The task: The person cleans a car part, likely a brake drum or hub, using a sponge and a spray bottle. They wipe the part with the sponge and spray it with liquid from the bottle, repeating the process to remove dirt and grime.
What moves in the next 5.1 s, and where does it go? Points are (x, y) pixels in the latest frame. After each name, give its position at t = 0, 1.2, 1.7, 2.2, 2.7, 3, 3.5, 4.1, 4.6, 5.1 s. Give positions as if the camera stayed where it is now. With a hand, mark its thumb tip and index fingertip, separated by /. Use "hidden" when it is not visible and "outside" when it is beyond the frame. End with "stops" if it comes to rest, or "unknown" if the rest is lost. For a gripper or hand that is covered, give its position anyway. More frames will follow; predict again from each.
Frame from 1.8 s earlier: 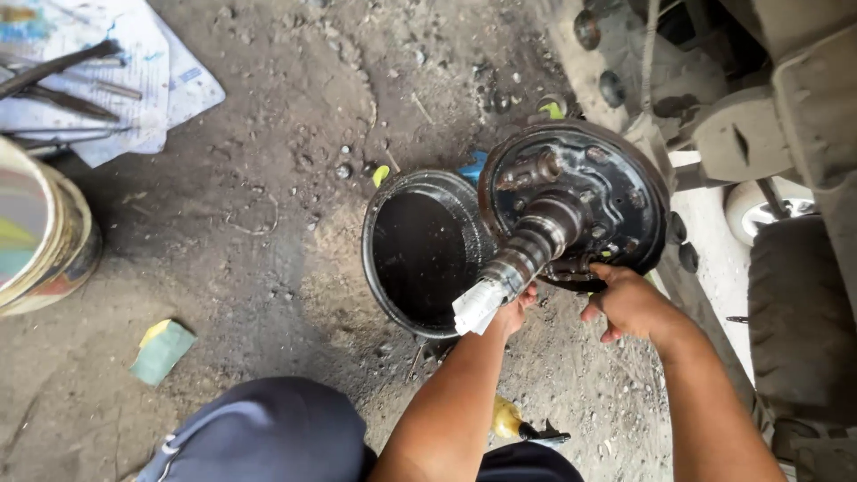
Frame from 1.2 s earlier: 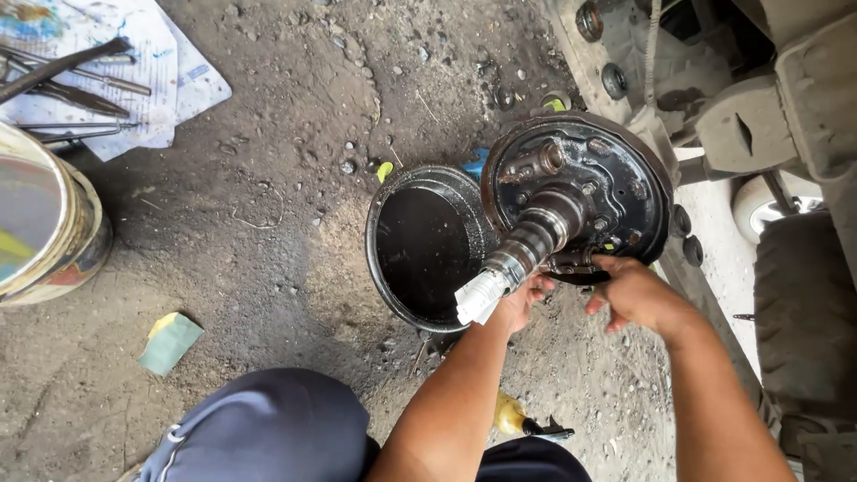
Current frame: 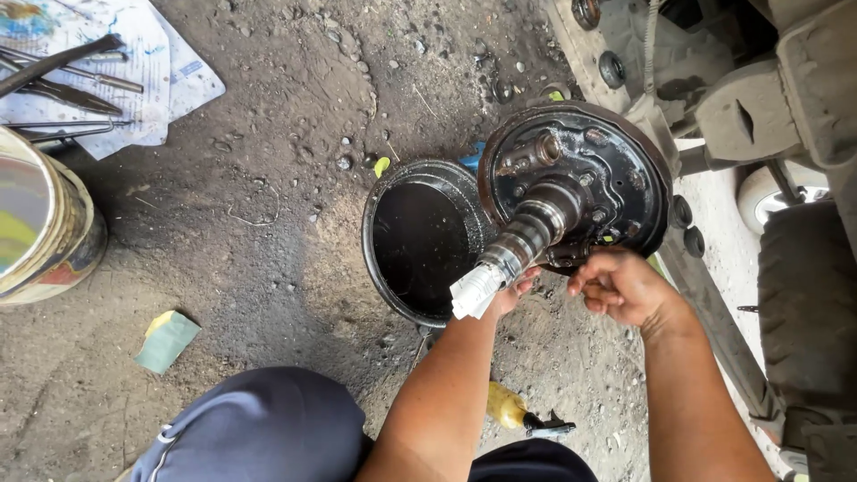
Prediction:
left hand: (526, 249)/(534, 249) (522, 252)/(541, 247) (542, 333)/(525, 340) (634, 298)/(590, 328) (345, 61)/(273, 97) (277, 62)/(255, 74) (222, 85)/(218, 111) (212, 98)/(192, 117) (258, 114)/(215, 144) (240, 121)/(195, 147)
right hand: (584, 272)/(579, 271) (606, 284)/(591, 250) (603, 255)/(598, 249) (619, 238)/(610, 240) (629, 269)/(612, 247) (602, 261)/(604, 244) (603, 275)/(595, 259) (585, 281)/(606, 240) (597, 289)/(615, 257) (556, 267)/(555, 256)

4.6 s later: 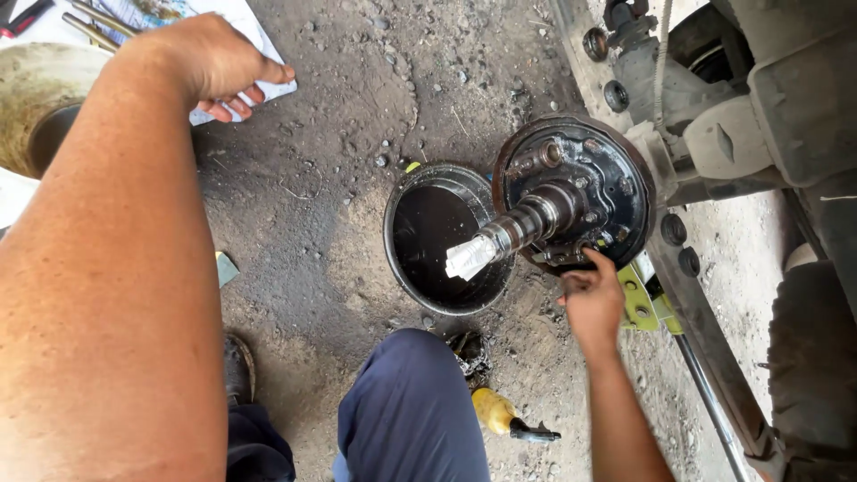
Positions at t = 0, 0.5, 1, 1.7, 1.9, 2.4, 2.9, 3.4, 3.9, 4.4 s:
grey-green piece of sandpaper: hidden (533, 257) (524, 270) (573, 193) (575, 200) (577, 218) (603, 210) (669, 177) hidden hidden
left hand: (294, 79)/(260, 98) (281, 83)/(246, 99) (287, 83)/(253, 101) (585, 180)/(575, 170) (579, 182)/(570, 169) (587, 196)/(584, 184) (628, 190)/(626, 183) (683, 169)/(639, 139) (581, 125)/(614, 105) unknown
right hand: (570, 284)/(590, 256) (542, 267)/(541, 257) (530, 291)/(529, 284) (567, 213)/(605, 194) (554, 202)/(585, 183) (592, 246)/(605, 248) (605, 219)/(624, 212) (657, 193)/(697, 180) (650, 372)/(657, 370) (500, 427)/(543, 427)

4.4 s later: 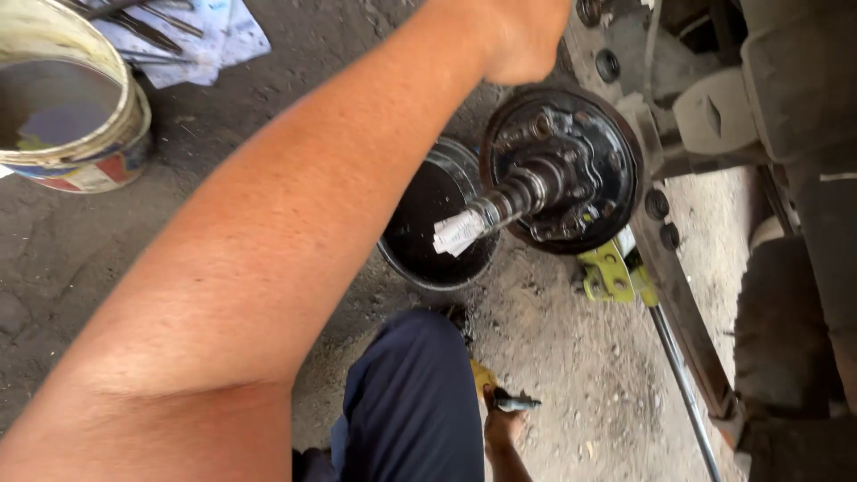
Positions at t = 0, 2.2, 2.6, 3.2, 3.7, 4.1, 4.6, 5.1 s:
yellow spray bottle with black nozzle: (485, 383) (491, 392) (490, 399) (473, 399) stops
grey-green piece of sandpaper: hidden hidden (496, 49) (640, 120) (649, 103) (554, 129) (545, 120) (551, 165)
right hand: (482, 400)/(522, 399) (514, 391)/(534, 403) (516, 387)/(548, 403) (634, 135)/(622, 115) (652, 94)/(672, 96) (561, 129)/(564, 118) (560, 116)/(552, 110) (539, 162)/(539, 126)

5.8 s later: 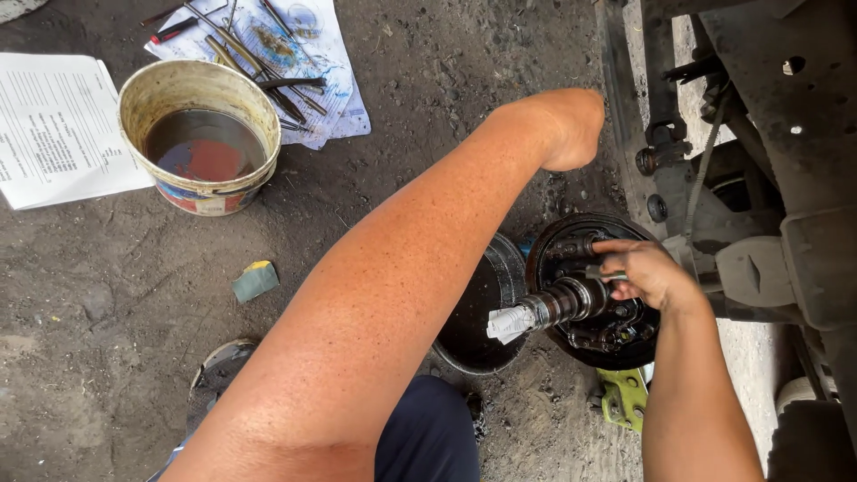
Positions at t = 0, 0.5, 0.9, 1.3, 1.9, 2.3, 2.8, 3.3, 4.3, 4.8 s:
grey-green piece of sandpaper: (609, 274) (604, 247) (608, 249) (611, 250) hidden hidden hidden hidden hidden hidden
left hand: (558, 143)/(586, 132) (549, 144)/(573, 144) (545, 139)/(564, 151) (542, 132)/(566, 125) (517, 129)/(544, 126) (495, 118)/(510, 129) (551, 218)/(542, 239) (558, 237)/(554, 249) (550, 231)/(553, 250) (554, 227)/(551, 248)
right hand: (605, 266)/(591, 250) (608, 252)/(599, 246) (612, 255)/(598, 235) (616, 268)/(622, 230) (598, 250)/(583, 251) (577, 248)/(574, 253) (575, 252)/(578, 260) (585, 266)/(590, 268) (588, 276)/(593, 273) (600, 275)/(592, 272)

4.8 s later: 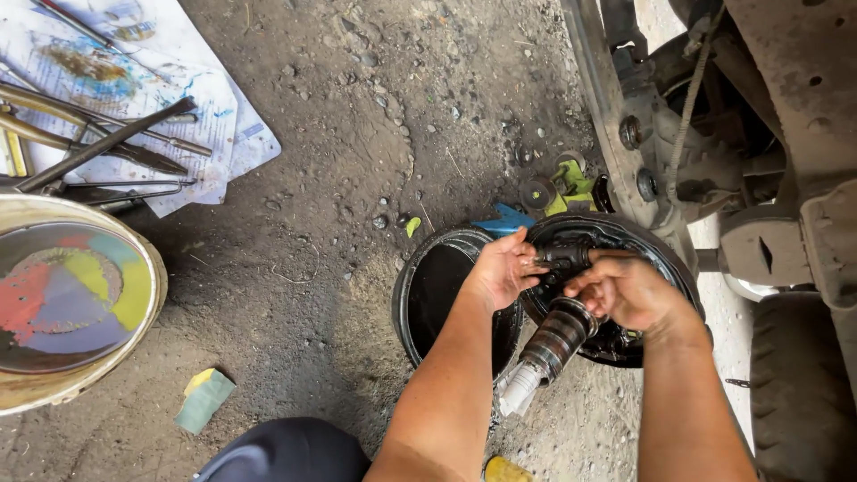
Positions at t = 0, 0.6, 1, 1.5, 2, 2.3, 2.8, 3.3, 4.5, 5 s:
left hand: (526, 227)/(528, 251) (506, 229)/(519, 259) (512, 224)/(519, 258) (531, 225)/(532, 244) (528, 226)/(525, 245) (517, 219)/(531, 247) (520, 220)/(523, 252) (512, 224)/(529, 259) (537, 255)/(537, 264) (538, 255)/(537, 248)
right hand: (589, 275)/(577, 266) (580, 283)/(589, 258) (590, 284)/(584, 267) (606, 254)/(594, 258) (588, 254)/(589, 260) (579, 285)/(589, 259) (595, 287)/(589, 266) (600, 287)/(589, 266) (602, 287)/(588, 262) (595, 258)/(600, 263)

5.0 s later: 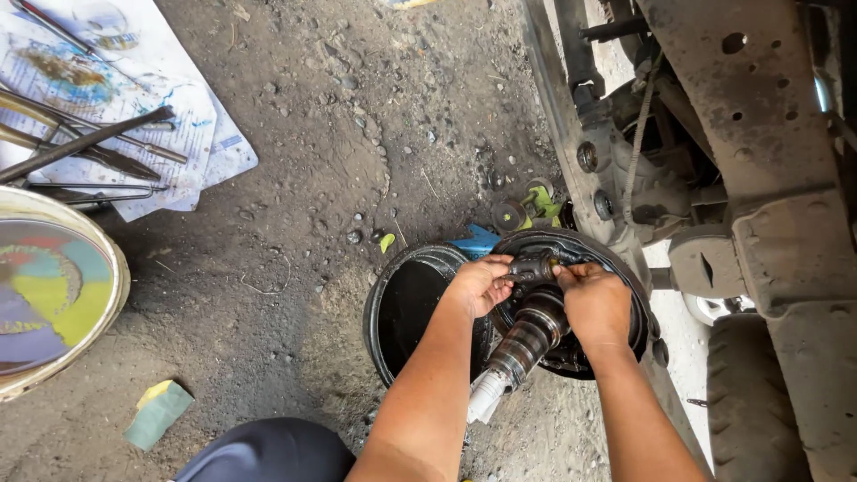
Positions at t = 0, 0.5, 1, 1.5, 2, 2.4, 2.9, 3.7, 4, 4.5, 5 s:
left hand: (510, 270)/(510, 263) (507, 253)/(510, 262) (510, 245)/(513, 261) (507, 246)/(512, 259) (505, 243)/(511, 257) (502, 240)/(508, 256) (514, 245)/(513, 258) (506, 244)/(505, 254) (497, 241)/(503, 255) (492, 234)/(500, 253) (505, 232)/(508, 254)
right hand: (562, 270)/(567, 276) (561, 276)/(564, 271) (571, 292)/(564, 272) (566, 290)/(559, 274) (563, 284)/(560, 277) (563, 286)/(556, 276) (570, 253)/(560, 265) (542, 279)/(550, 279) (542, 287)/(552, 268) (545, 288)/(543, 289) (546, 245)/(537, 277)

